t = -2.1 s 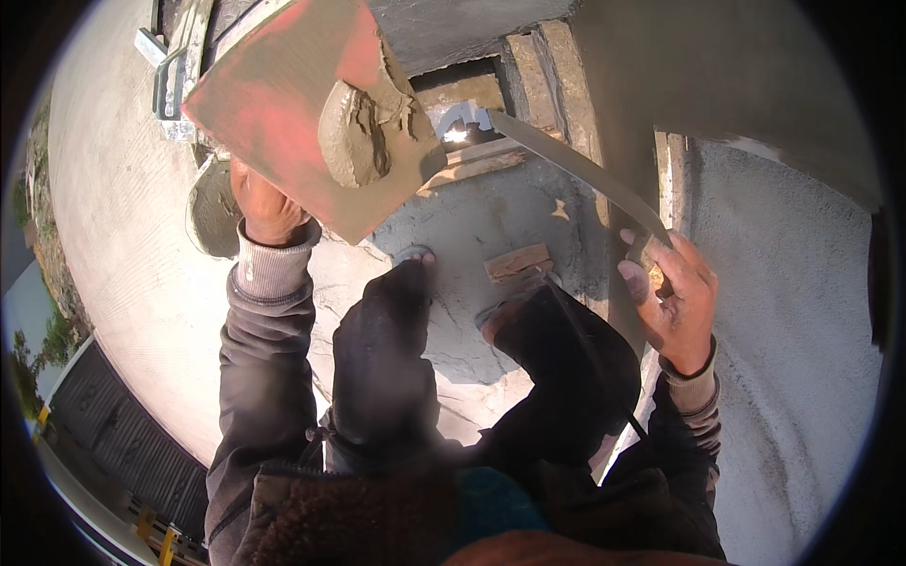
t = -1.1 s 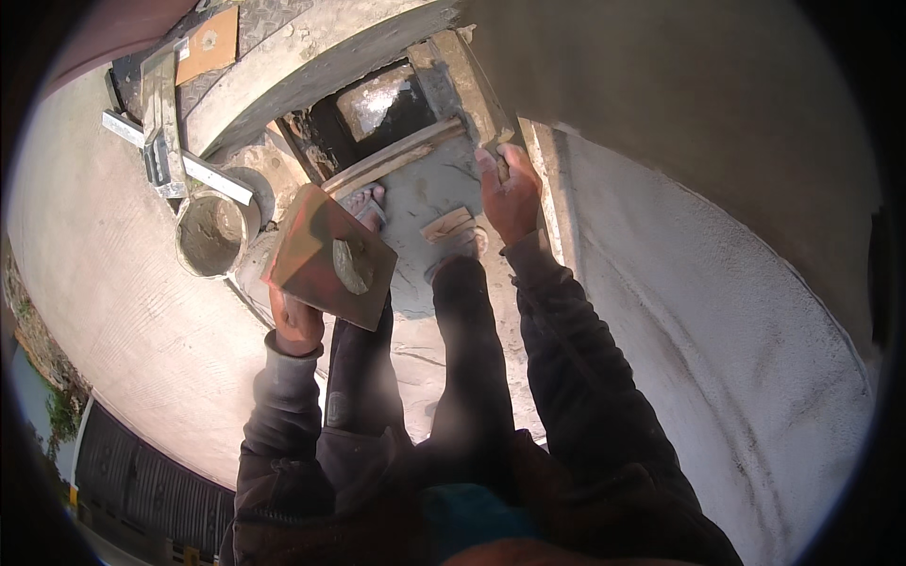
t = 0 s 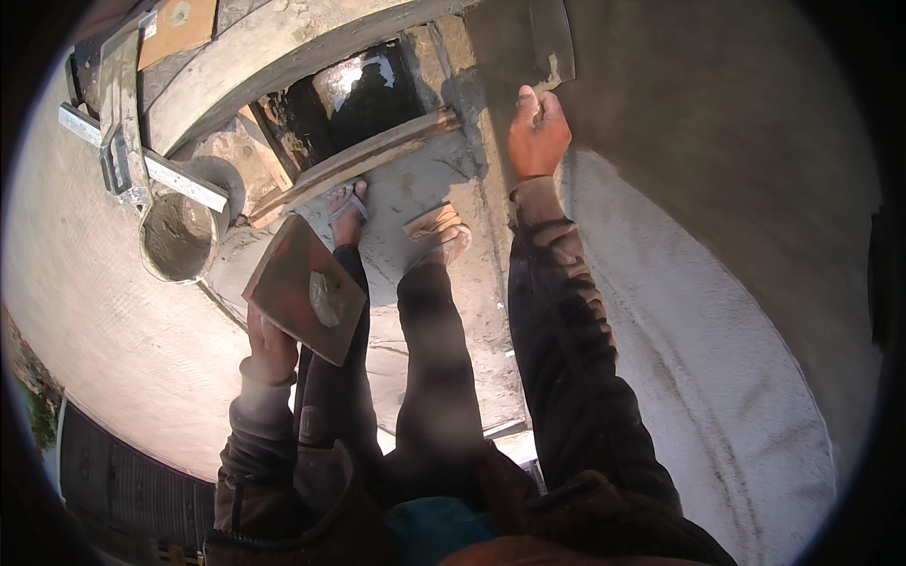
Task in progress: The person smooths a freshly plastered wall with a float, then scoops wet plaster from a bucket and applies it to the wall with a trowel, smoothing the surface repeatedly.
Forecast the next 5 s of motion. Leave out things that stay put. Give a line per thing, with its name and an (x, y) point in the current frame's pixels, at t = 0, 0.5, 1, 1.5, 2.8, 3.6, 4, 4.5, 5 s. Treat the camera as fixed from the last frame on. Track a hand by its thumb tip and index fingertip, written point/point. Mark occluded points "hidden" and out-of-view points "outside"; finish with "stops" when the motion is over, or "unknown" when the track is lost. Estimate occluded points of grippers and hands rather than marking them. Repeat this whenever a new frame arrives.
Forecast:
red rectangular plastering float: (306, 289) (310, 284) (301, 287) (303, 289) (329, 220) (289, 211) (300, 212) (298, 232) (307, 240)
metal trowel: (538, 42) (511, 50) (511, 44) (555, 48) (409, 193) (480, 211) (483, 216) (536, 51) (554, 45)
left hand: (286, 299)/(277, 264) (291, 292)/(279, 261) (282, 298)/(273, 264) (288, 298)/(276, 267) (414, 202)/(399, 118) (273, 194)/(294, 138) (262, 207)/(300, 152) (262, 240)/(277, 187) (275, 253)/(295, 208)
right hand: (522, 92)/(529, 102) (504, 103)/(515, 113) (505, 90)/(516, 99) (530, 97)/(539, 108) (493, 266)/(467, 300) (546, 304)/(568, 295) (553, 295)/(578, 287) (520, 120)/(536, 122) (540, 99)/(552, 109)

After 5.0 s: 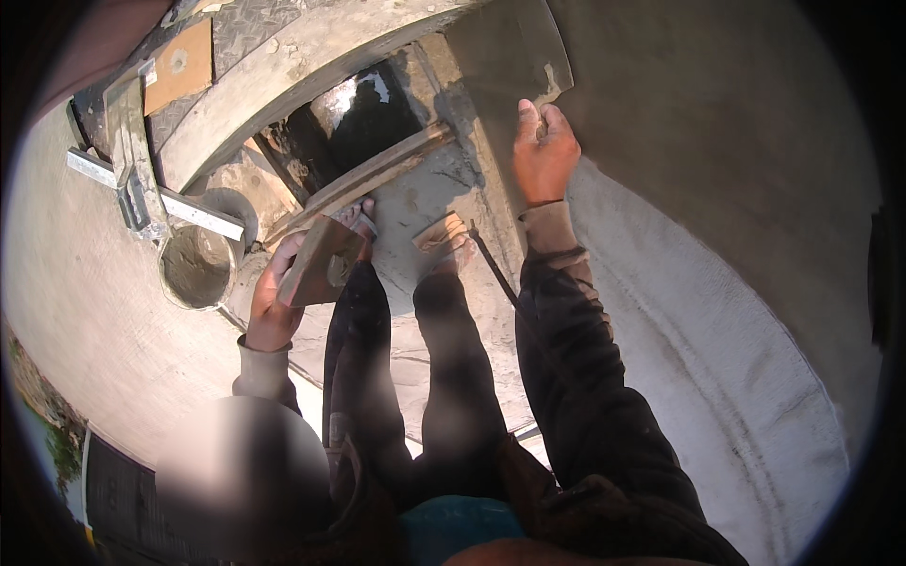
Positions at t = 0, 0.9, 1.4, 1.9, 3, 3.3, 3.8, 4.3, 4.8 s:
red rectangular plastering float: (321, 260) (331, 269) (331, 273) (333, 271) (333, 277) (334, 278) (330, 278) (340, 278) (341, 293)
metal trowel: (527, 54) (498, 66) (531, 51) (538, 48) (508, 56) (519, 52) (557, 51) (508, 52) (567, 50)
left hand: (293, 274)/(307, 232) (311, 282)/(320, 241) (314, 281)/(322, 250) (314, 283)/(322, 245) (314, 289)/(323, 253) (312, 291)/(322, 254) (304, 288)/(317, 251) (296, 286)/(306, 249) (302, 293)/(314, 258)
right hand: (520, 107)/(533, 114) (501, 122)/(515, 126) (514, 105)/(524, 120) (517, 103)/(529, 118) (509, 105)/(523, 112) (515, 104)/(531, 113) (532, 110)/(546, 120) (508, 110)/(521, 122) (536, 110)/(542, 131)

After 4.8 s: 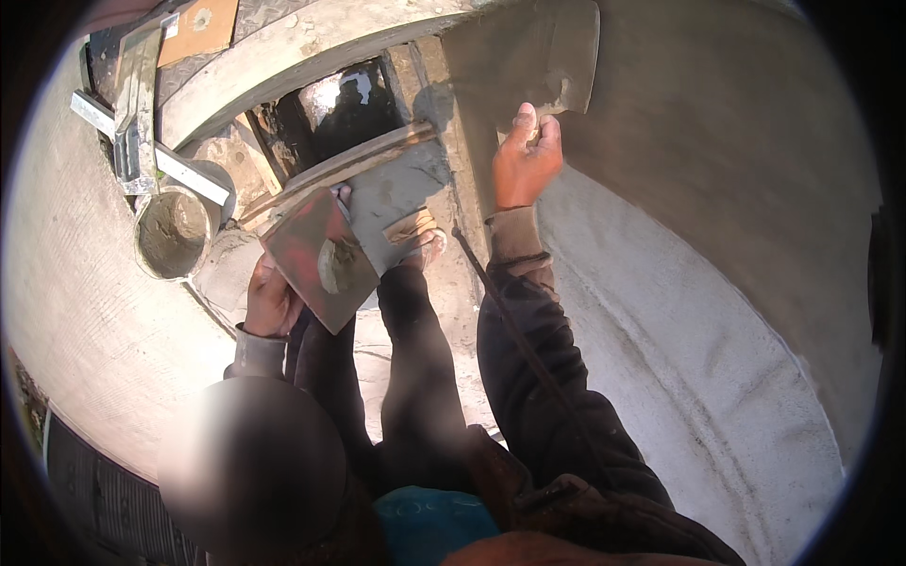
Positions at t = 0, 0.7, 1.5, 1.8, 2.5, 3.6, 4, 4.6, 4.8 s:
red rectangular plastering float: (320, 259) (320, 260) (319, 264) (346, 290) (447, 362) (141, 423) (149, 504) hidden hidden
metal trowel: (552, 59) (537, 55) (542, 107) (404, 233) (458, 372) (207, 376) (134, 444) outside outside
left hand: (283, 254)/(297, 223) (285, 255)/(299, 228) (284, 253)/(298, 224) (396, 246)/(395, 213) (512, 351)/(508, 333) (139, 423)/(119, 402) (123, 498)/(92, 456) unknown
right hand: (518, 109)/(521, 128) (505, 102)/(509, 121) (503, 162)/(494, 183) (476, 290)/(459, 316) (522, 388)/(521, 399) (256, 402)/(248, 397) (211, 492)/(203, 493) outside outside

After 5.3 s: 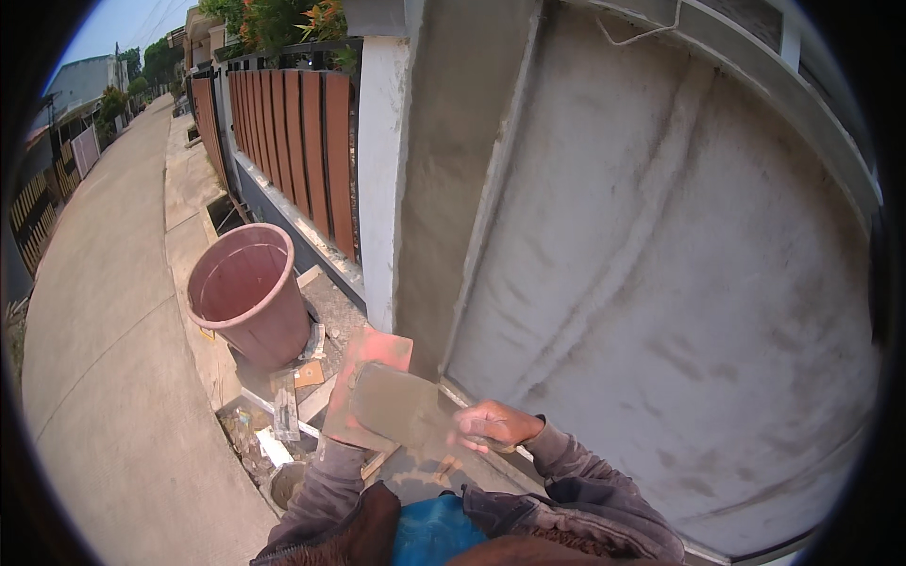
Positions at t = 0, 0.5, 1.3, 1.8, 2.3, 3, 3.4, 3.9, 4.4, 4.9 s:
red rectangular plastering float: (367, 385) (339, 367) (373, 350) (301, 357) (274, 370) (290, 459) (328, 542) (317, 512) (374, 519) (474, 536)
metal trowel: (399, 406) (476, 375) (483, 324) (369, 304) (275, 343) (266, 426) (290, 472) (306, 461) hidden hidden
left hand: (357, 363)/(368, 339) (354, 365)/(332, 333) (355, 384)/(336, 354) (297, 381)/(267, 357) (288, 376)/(263, 366) (297, 468)/(278, 468) (331, 544)/(319, 547) (304, 511)/(303, 510) (376, 520)/(376, 510) (462, 539)/(473, 533)
right hand: (461, 422)/(461, 441) (513, 416)/(497, 429) (524, 377)/(510, 385) (411, 352)/(414, 341) (333, 395)/(335, 382) (326, 454)/(327, 444) (331, 490)/(332, 487) (383, 526)/(383, 525) outside outside

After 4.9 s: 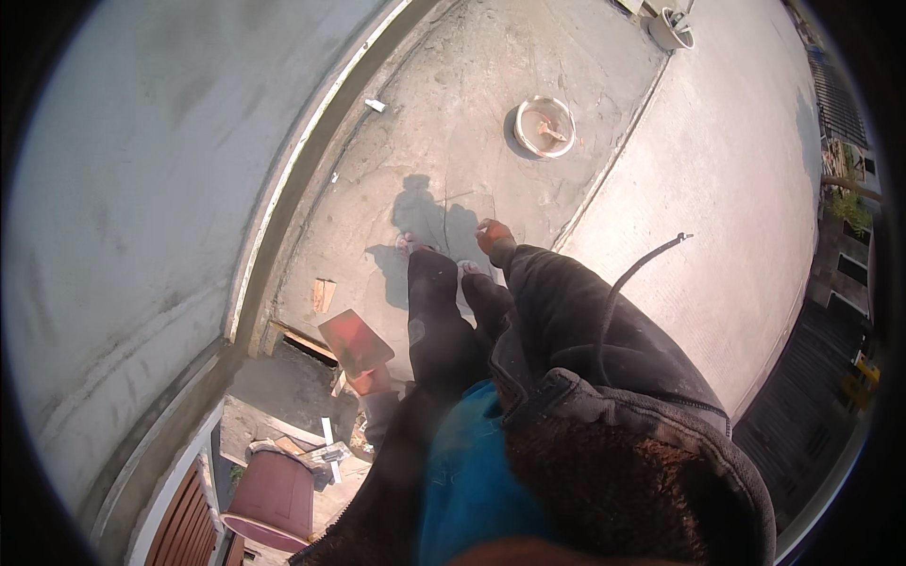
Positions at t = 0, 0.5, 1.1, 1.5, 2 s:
red rectangular plastering float: (355, 342) (390, 297) (455, 307) (458, 314) (412, 369)
white water bucket with brush: (544, 127) (544, 127) (538, 129) (490, 142) (349, 242)
left hand: (359, 362)/(351, 345) (408, 306)/(403, 305) (461, 302)/(455, 304) (455, 312)/(450, 310) (412, 370)/(407, 363)
right hand: (474, 235)/(476, 229) (547, 172)/(564, 181) (583, 149)/(580, 156) (515, 131)/(514, 132) (364, 212)/(367, 211)

